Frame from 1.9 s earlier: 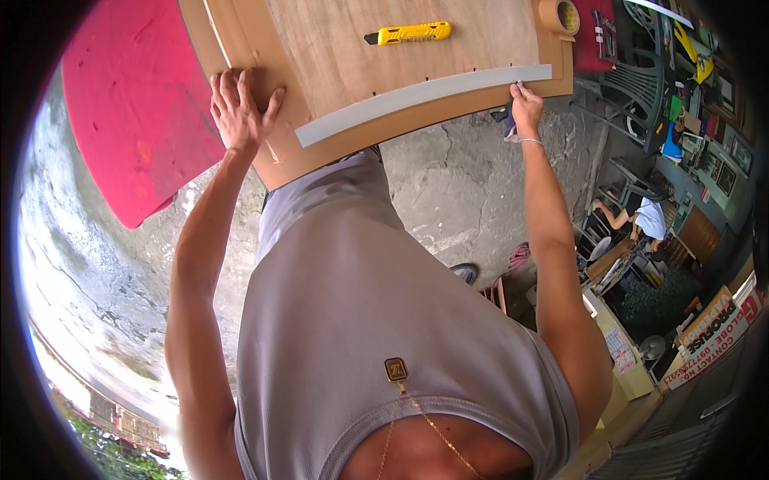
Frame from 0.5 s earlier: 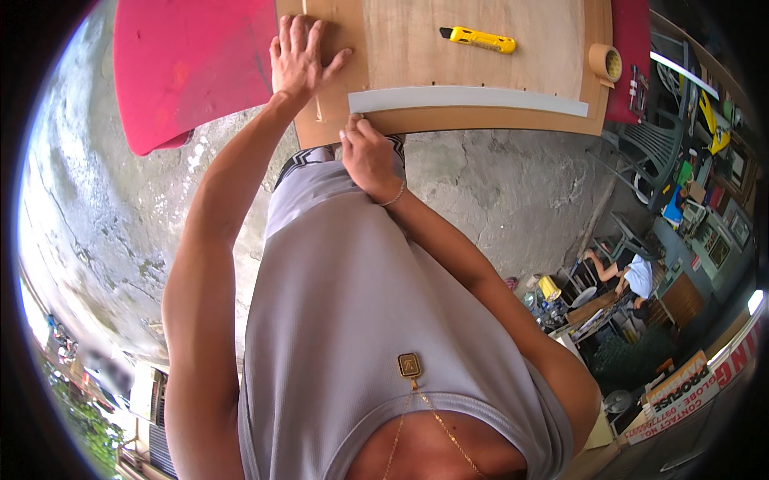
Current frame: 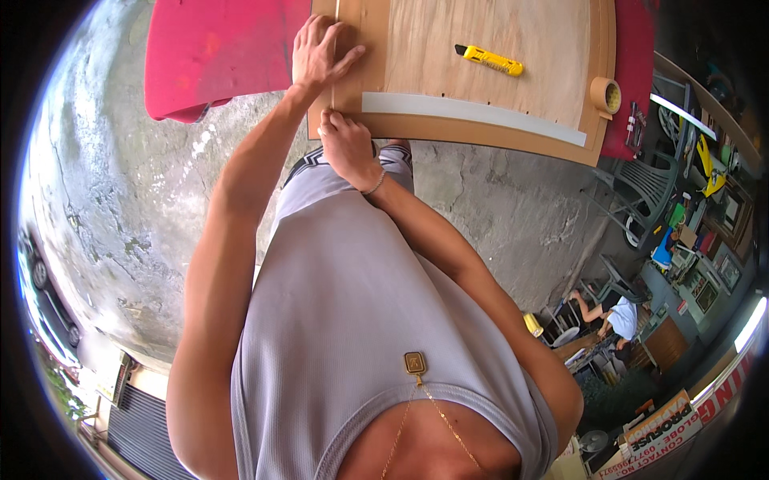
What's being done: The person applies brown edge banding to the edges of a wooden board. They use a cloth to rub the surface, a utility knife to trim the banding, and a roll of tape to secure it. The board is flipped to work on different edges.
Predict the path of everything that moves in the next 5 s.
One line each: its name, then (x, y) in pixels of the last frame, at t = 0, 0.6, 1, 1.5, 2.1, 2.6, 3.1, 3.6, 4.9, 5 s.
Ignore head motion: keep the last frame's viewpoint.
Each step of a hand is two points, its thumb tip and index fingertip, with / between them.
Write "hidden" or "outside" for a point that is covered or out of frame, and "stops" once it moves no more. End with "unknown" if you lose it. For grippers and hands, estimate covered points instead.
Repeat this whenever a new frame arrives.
blue cloth pad: hidden (437, 223) (432, 218) (431, 209) (430, 205) (430, 203) (429, 203) (446, 192) (578, 154) (579, 154)
left hand: (359, 48)/(340, 22) (330, 109)/(310, 74) (326, 106)/(308, 70) (327, 104)/(309, 71) (327, 101)/(311, 63) (327, 81)/(310, 41) (329, 55)/(310, 18) (327, 30)/outside (407, 125)/(375, 133) (407, 124)/(374, 134)
right hand: (324, 134)/(327, 118) (435, 189)/(442, 180) (430, 192)/(436, 184) (427, 190)/(433, 182) (426, 187)/(432, 181) (424, 185)/(431, 179) (424, 186)/(430, 181) (443, 188)/(447, 183) (575, 143)/(585, 126) (575, 142)/(585, 126)

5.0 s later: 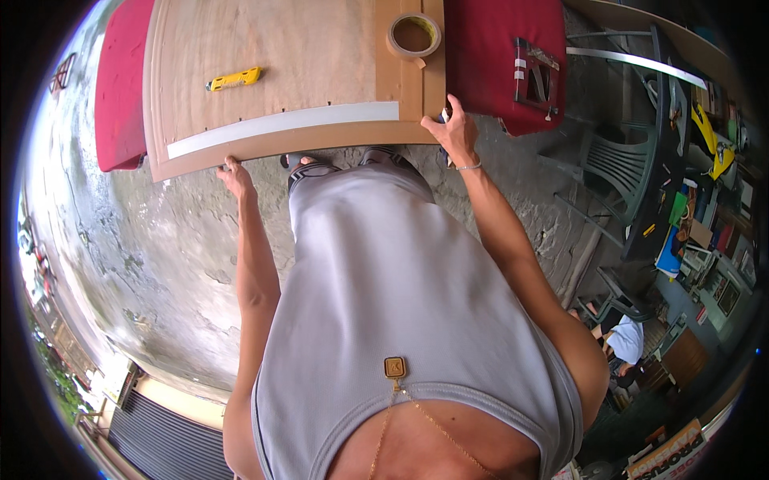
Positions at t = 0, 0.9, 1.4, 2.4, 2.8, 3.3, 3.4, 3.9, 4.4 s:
roll of brown tape: (415, 37) (415, 37) (400, 39) (276, 147) (189, 148) (181, 147) stops
blue cloth pad: (446, 134) outside stops
left hand: (227, 155)/(218, 167) (320, 135)/(284, 127) (404, 132)/(376, 116) (251, 149)/(253, 152) (177, 151)/(176, 155) (175, 149)/(170, 153) stops
right hand: (424, 120)/(447, 96) outside (399, 18)/(390, 11) (307, 148)/(312, 133) (194, 154)/(202, 143) (181, 148)/(192, 141) (180, 148)/(191, 141) (170, 152)/(182, 145) (173, 156)/(185, 147)

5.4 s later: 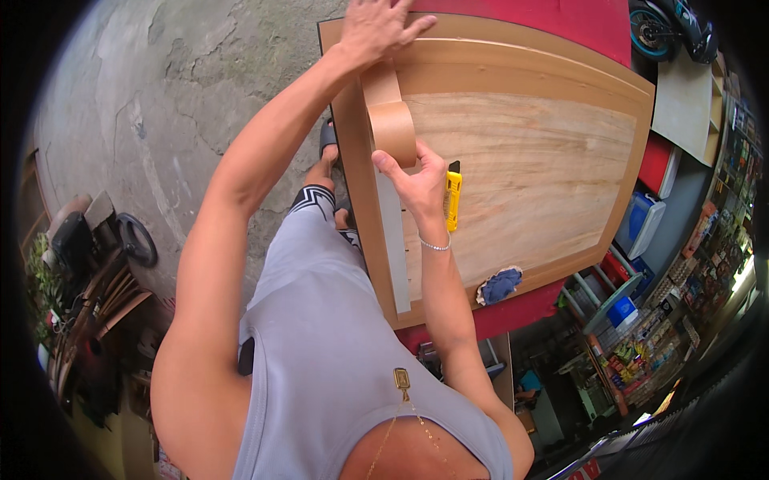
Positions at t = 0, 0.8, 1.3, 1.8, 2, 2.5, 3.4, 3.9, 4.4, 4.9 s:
roll of brown tape: (392, 133) (405, 248) (404, 271) (403, 273) (403, 271) (402, 269) (397, 269) (411, 329) (409, 345) (406, 343)
left hand: (425, 22)/outside (436, 22)/outside (436, 21)/outside (438, 22)/outside (439, 22)/outside (438, 20)/outside (434, 154)/(406, 115) (436, 147)/(405, 100) (436, 153)/(408, 109) (435, 156)/(406, 114)
right hand: (374, 156)/(386, 150) (400, 264)/(407, 253) (402, 265)/(396, 255) (403, 238)/(391, 249) (405, 232)/(392, 248) (407, 226)/(392, 245) (389, 276)/(394, 261) (407, 333)/(410, 323) (407, 343)/(407, 332) (403, 329)/(399, 325)

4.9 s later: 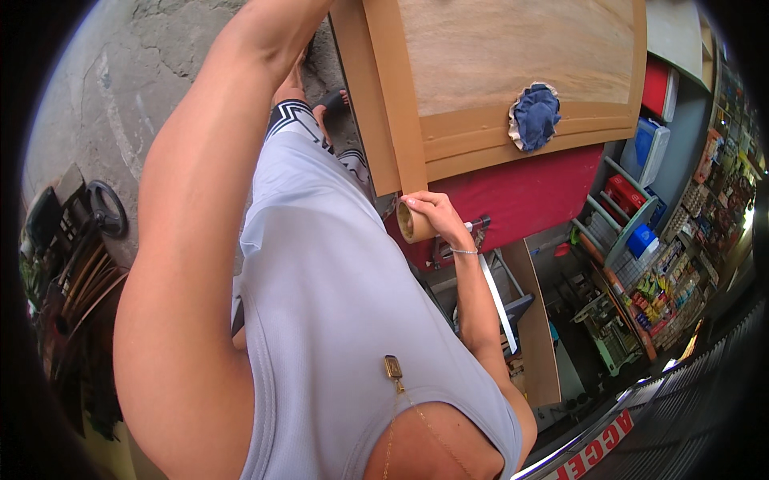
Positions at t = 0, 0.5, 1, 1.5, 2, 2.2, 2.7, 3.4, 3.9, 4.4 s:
roll of brown tape: (416, 220) (414, 218) (412, 217) (408, 215) (390, 197) (391, 195) (403, 201) stops
yellow utility knife: outside outside outside outside outside outside outside outside (469, 138) (381, 180)
left hand: outside outside outside (367, 87)/(353, 89) (378, 96)/(362, 43) (371, 97)/(390, 52) outside outside (325, 125)/(379, 112) (327, 142)/(376, 135)
right hand: (408, 201)/(402, 201) (406, 194)/(399, 199) (402, 191)/(397, 195) (398, 188)/(393, 188) (382, 179)/(378, 179) (386, 178)/(388, 176) (336, 99)/(388, 118) outside (457, 139)/(453, 126) (363, 177)/(385, 184)

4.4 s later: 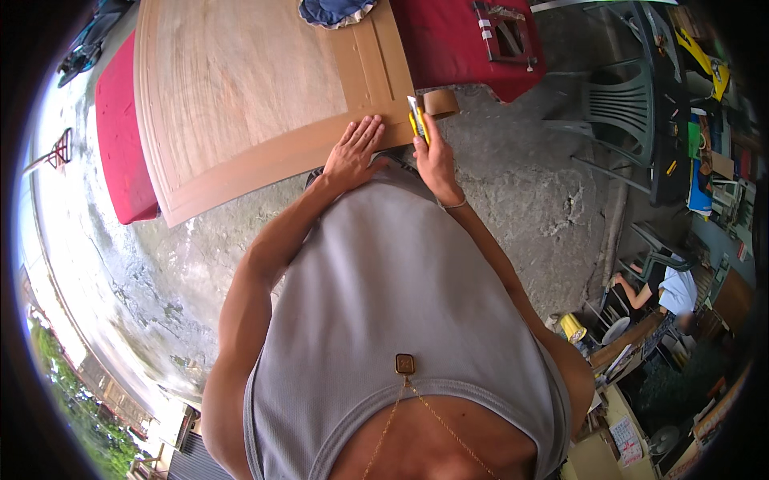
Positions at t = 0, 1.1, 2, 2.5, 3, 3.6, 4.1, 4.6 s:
roll of brown tape: (440, 103) (440, 103) (437, 103) (538, 93) (517, 115) (467, 98) (366, 105) (224, 95)
yellow utility knife: (418, 121) (403, 125) (465, 120) (573, 113) (551, 123) (509, 88) (409, 55) (303, 52)
left hand: (386, 161)/(382, 123) (385, 162)/(381, 124) (398, 147)/(392, 112) (396, 144)/(398, 114) (389, 140)/(395, 116) (414, 137)/(401, 103) (365, 144)/(362, 121) (242, 109)/(233, 104)
right hand: (416, 135)/(426, 115) (404, 142)/(410, 118) (446, 105)/(452, 112) (542, 91)/(552, 101) (520, 109)/(530, 114) (464, 93)/(483, 89) (394, 86)/(404, 76) (322, 63)/(318, 40)

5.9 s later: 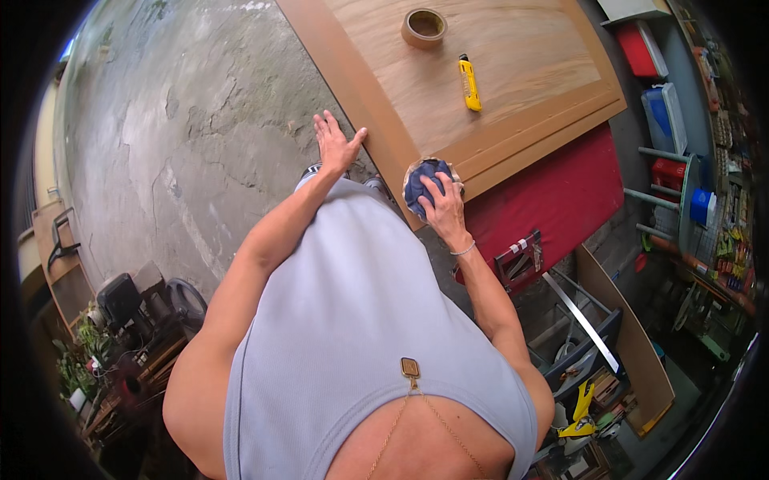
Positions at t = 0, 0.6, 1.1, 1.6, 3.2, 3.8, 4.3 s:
blue cloth pad: (430, 186) (417, 183) (391, 139) (338, 49) (408, 189) (414, 220) (411, 224)
left hand: (365, 131)/(327, 110) (348, 104)/(336, 100) (346, 98)/(344, 109) (354, 112)/(349, 122) (331, 94)/(306, 70) outside outside
right hand: (422, 197)/(423, 182) (414, 178)/(416, 171) (390, 135)/(393, 130) (336, 47)/(342, 43) (405, 184)/(413, 180) (421, 215)/(431, 221) (423, 217)/(432, 225)

